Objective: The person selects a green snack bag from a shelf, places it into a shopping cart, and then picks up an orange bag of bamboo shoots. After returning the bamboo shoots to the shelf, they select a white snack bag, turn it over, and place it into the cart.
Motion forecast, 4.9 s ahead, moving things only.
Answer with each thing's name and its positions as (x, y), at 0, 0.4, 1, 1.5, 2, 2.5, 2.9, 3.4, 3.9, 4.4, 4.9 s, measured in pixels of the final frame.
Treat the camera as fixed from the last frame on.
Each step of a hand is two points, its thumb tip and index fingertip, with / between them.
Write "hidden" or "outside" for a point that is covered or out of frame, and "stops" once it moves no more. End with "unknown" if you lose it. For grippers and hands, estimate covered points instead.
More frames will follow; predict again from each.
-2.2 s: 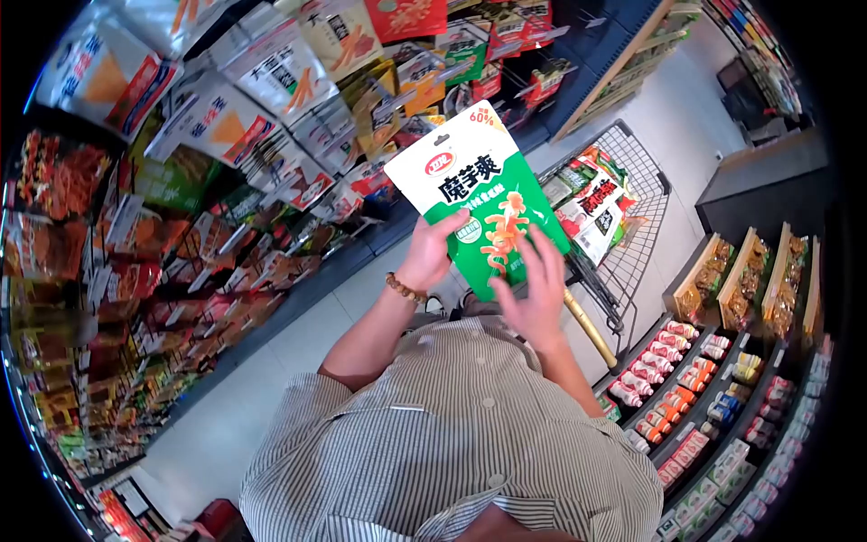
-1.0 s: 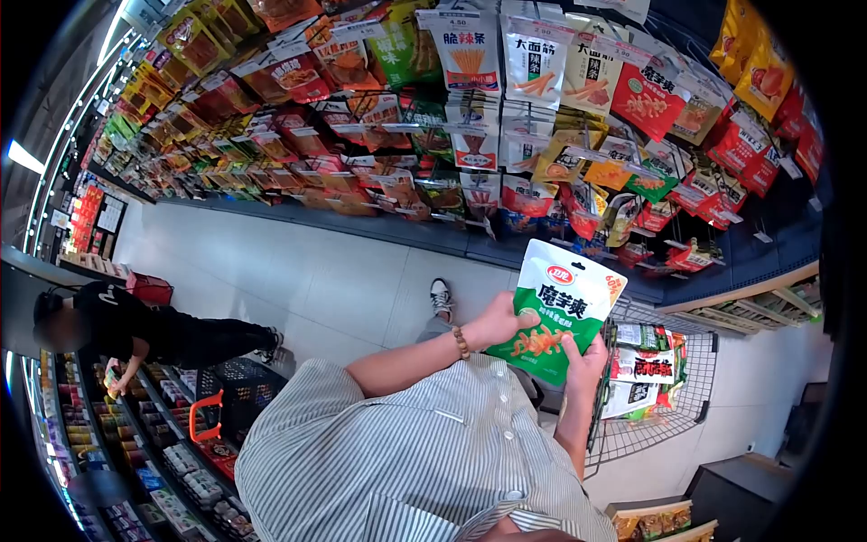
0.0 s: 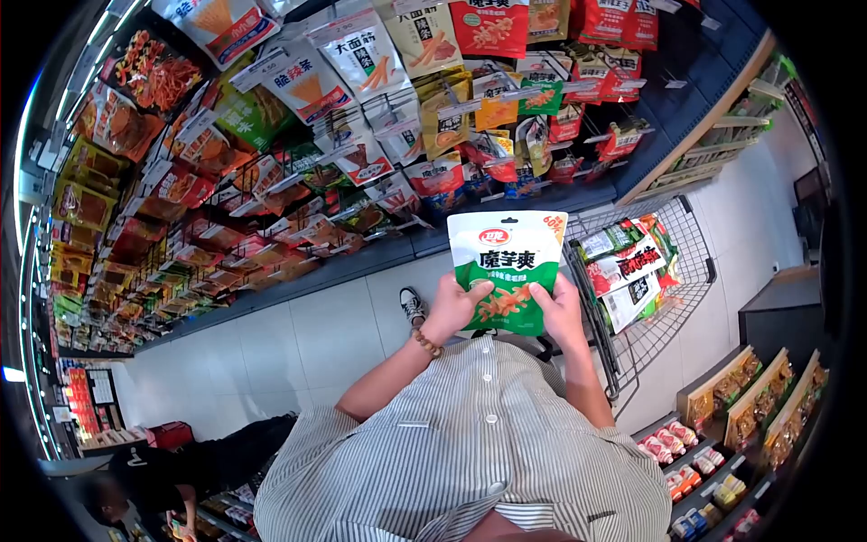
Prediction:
green and white konjac snack bag: (507, 271) (501, 262) (506, 201) (521, 157) (552, 149) (557, 133) (542, 111) (538, 103) stops
wire shopping cart: (637, 287) (637, 287) (645, 291) (634, 259) (623, 237) (625, 237) (629, 235) (638, 249) (652, 251) (659, 257) (661, 256)
left hand: (490, 286)/(493, 279) (491, 282)/(493, 273) (501, 227)/(501, 215) (506, 168)/(505, 164) (542, 153)/(542, 150) (547, 135)/(546, 133) (535, 114)/(531, 114) (545, 117)/(532, 118) (583, 218)/(590, 195) (572, 228)/(580, 219) (570, 228)/(575, 217)
right hand: (532, 287)/(530, 278) (577, 279)/(582, 268) (539, 314)/(556, 288) (538, 307)/(555, 286) (541, 301)/(558, 286) (549, 293)/(563, 284) (554, 288)/(568, 278) (558, 290)/(575, 278) (566, 272)/(577, 266) (666, 296)/(674, 301) (670, 300)/(671, 305)

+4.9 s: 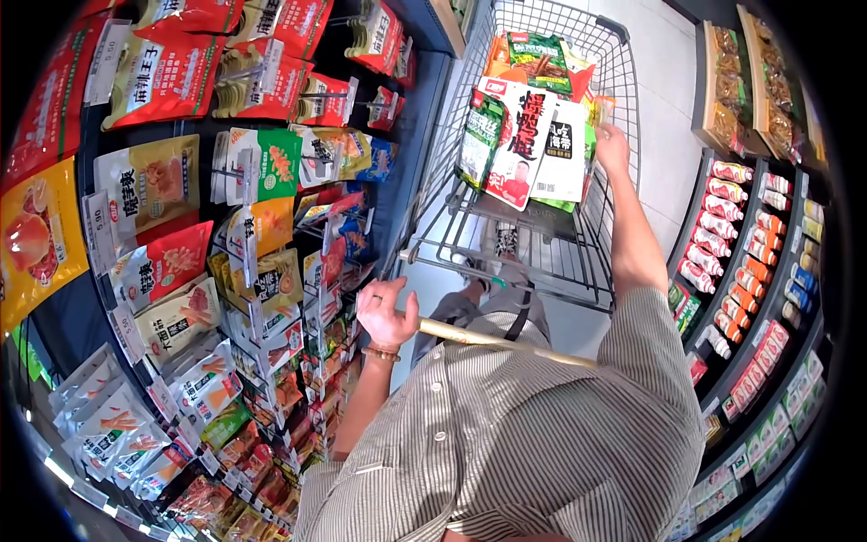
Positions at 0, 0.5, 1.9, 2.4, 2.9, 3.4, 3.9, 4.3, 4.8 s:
orange bag of bamboo shoots: (601, 114) (599, 115) (383, 357) (352, 390) (360, 410) (359, 403) (358, 411) (366, 416) (372, 421)
wire shopping cart: (531, 163) (526, 164) (537, 194) stops
left hand: (410, 295)/(402, 283) (410, 302)/(404, 292) (414, 358)/(378, 334) (373, 414)/(369, 395) (374, 441)/(371, 422) (380, 429)/(375, 412) (380, 437)/(371, 417) stops
right hand: (595, 130)/(602, 127) (586, 138)/(597, 137) (398, 448)/(373, 402) (399, 417)/(389, 390) (394, 421)/(386, 407) (393, 418)/(384, 405) (390, 425)/(379, 411) (393, 432)/(384, 419) (395, 434)/(400, 423)

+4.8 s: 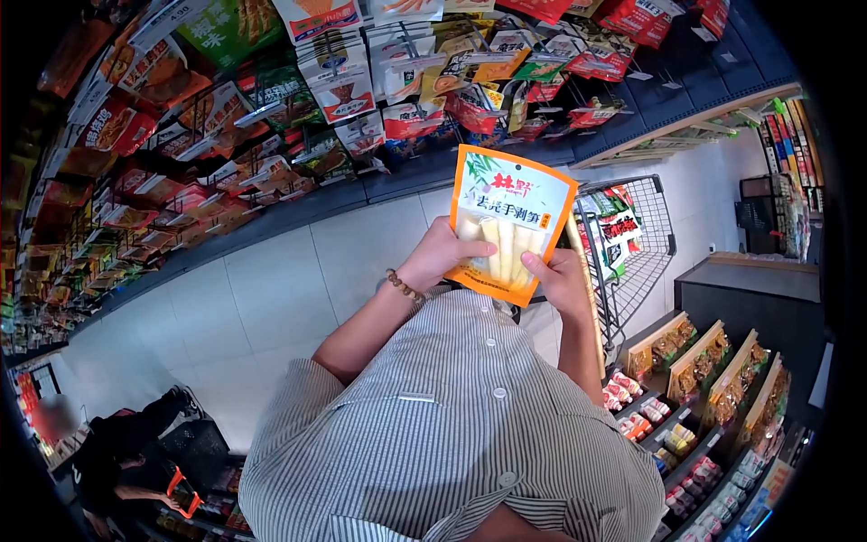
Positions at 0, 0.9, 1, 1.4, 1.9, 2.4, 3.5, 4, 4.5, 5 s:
orange bag of bamboo shoots: (507, 225) (512, 249) (507, 254) (484, 313) (473, 325) (421, 348) (243, 420) (227, 422) (212, 418) (189, 396)
wire shopping cart: (625, 247) (621, 246) (623, 245) (614, 240) (610, 235) (612, 238) (558, 260) (544, 261) (528, 260) (515, 260)
left hand: (496, 251)/(495, 222) (508, 277)/(502, 246) (505, 282)/(496, 252) (492, 338)/(475, 312) (484, 350)/(462, 325) (433, 372)/(415, 346) (253, 439)/(246, 416) (236, 440)/(229, 416) (222, 436)/(215, 411) (198, 414)/(194, 393)
right hand: (524, 257)/(517, 257) (576, 255)/(562, 249) (587, 250)/(576, 244) (566, 259)/(569, 260) (565, 250)/(566, 257) (554, 255)/(559, 263) (465, 295)/(482, 303) (443, 315)/(456, 316) (415, 321)/(432, 320) (368, 325)/(385, 329)

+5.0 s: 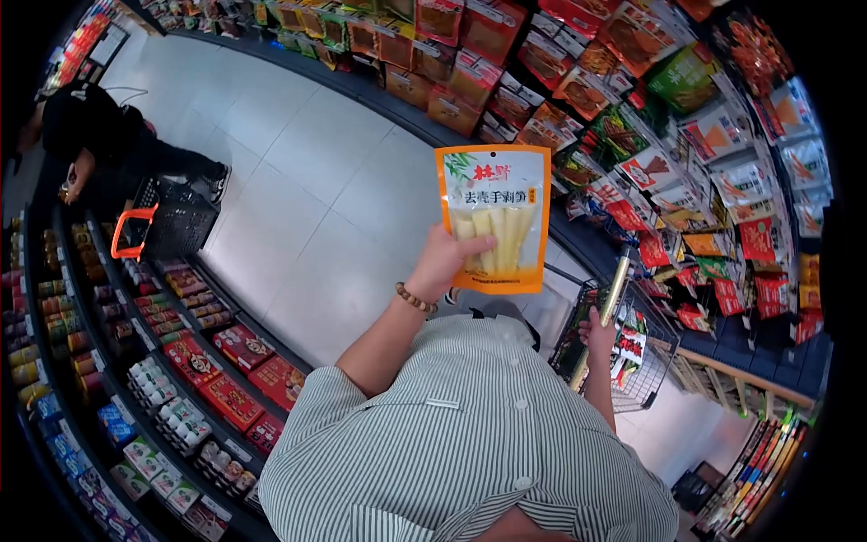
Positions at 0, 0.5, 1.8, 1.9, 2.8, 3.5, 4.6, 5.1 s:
orange bag of bamboo shoots: (493, 218) (489, 162) (316, 79) (307, 79) (278, 67) (261, 40) (208, 31) (185, 40)
wire shopping cart: (619, 347) (631, 309) (547, 254) (538, 247) (521, 219) (512, 190) (416, 147) (333, 122)
left hand: (493, 242)/(491, 220) (494, 184)/(485, 168) (310, 93)/(318, 84) (300, 95)/(308, 86) (271, 79)/(279, 70) (252, 50)/(258, 47) (202, 35)/(213, 31) (180, 43)/(190, 40)
right hand: (592, 309)/(589, 319) (581, 285)/(579, 292) (517, 212)/(518, 224) (507, 205)/(508, 218) (479, 184)/(482, 193) (486, 185)/(495, 197) (408, 138)/(425, 164) (329, 112)/(340, 131)

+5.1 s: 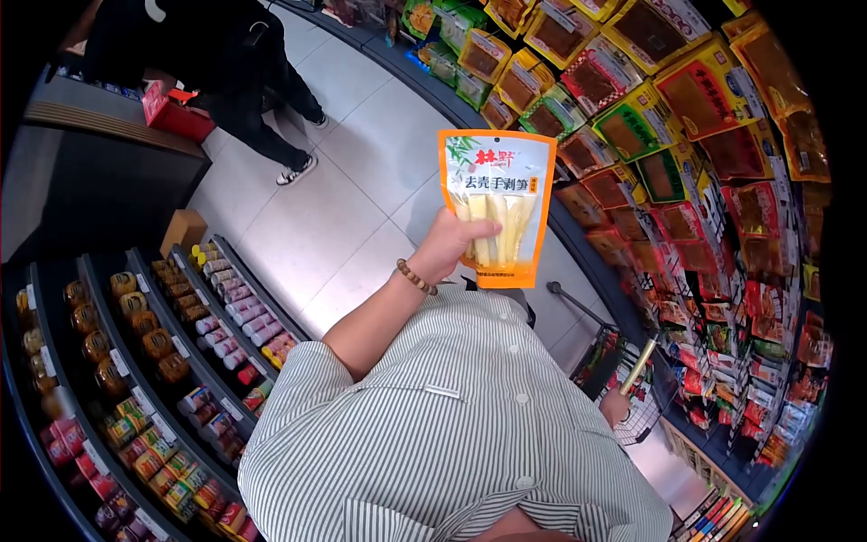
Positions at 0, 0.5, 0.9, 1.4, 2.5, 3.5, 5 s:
orange bag of bamboo shoots: (496, 207) (432, 203) (413, 203) (416, 183) (435, 103) (453, 102) hidden
wire shopping cart: (618, 386) (604, 370) (598, 366) (594, 357) (599, 334) (573, 314) (564, 294)
left hand: (499, 226)/(497, 203) (437, 222)/(439, 197) (415, 219)/(419, 194) (417, 196)/(418, 181) (428, 105)/(430, 105) (441, 102)/(440, 103) (452, 95)/(445, 89)
right hand: (621, 383)/(619, 394) (601, 371)/(603, 377) (594, 353)/(596, 365) (588, 343)/(589, 356) (591, 342)/(590, 368) (581, 285)/(594, 323) (566, 243)/(578, 282)

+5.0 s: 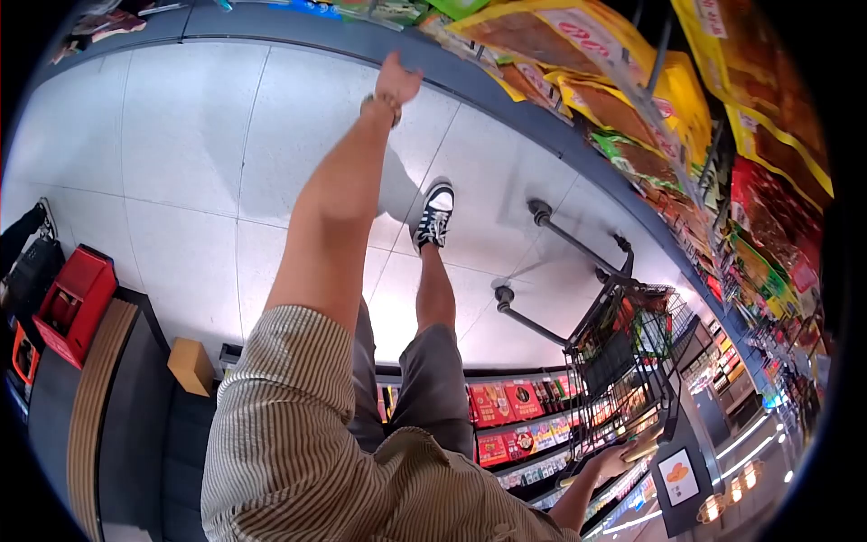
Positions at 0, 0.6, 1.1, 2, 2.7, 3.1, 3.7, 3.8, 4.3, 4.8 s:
white seaweed snack bag: hidden hidden hidden (603, 389) (598, 363) (648, 447) (628, 498) (620, 490) (615, 490) (619, 483)
wire shopping cart: (625, 359) (625, 377) (624, 439) (635, 466) (644, 458) (631, 476) stops
left hand: (422, 71)/(395, 52) (394, 239)/(385, 217) (609, 463)/(627, 424) (598, 479)/(633, 474) (613, 470)/(650, 466) (615, 483)/(643, 465) (629, 490)/(636, 474) (626, 494)/(632, 475) (618, 500)/(627, 482) (616, 491)/(621, 478)
right hand: (638, 437)/(636, 456) (615, 460)/(610, 467) (563, 492)/(573, 490) (606, 390)/(601, 380) (595, 372)/(590, 365) (627, 458)/(627, 456) (611, 508)/(619, 506) (619, 491)/(627, 485) (611, 486)/(618, 476) (613, 483)/(620, 474)

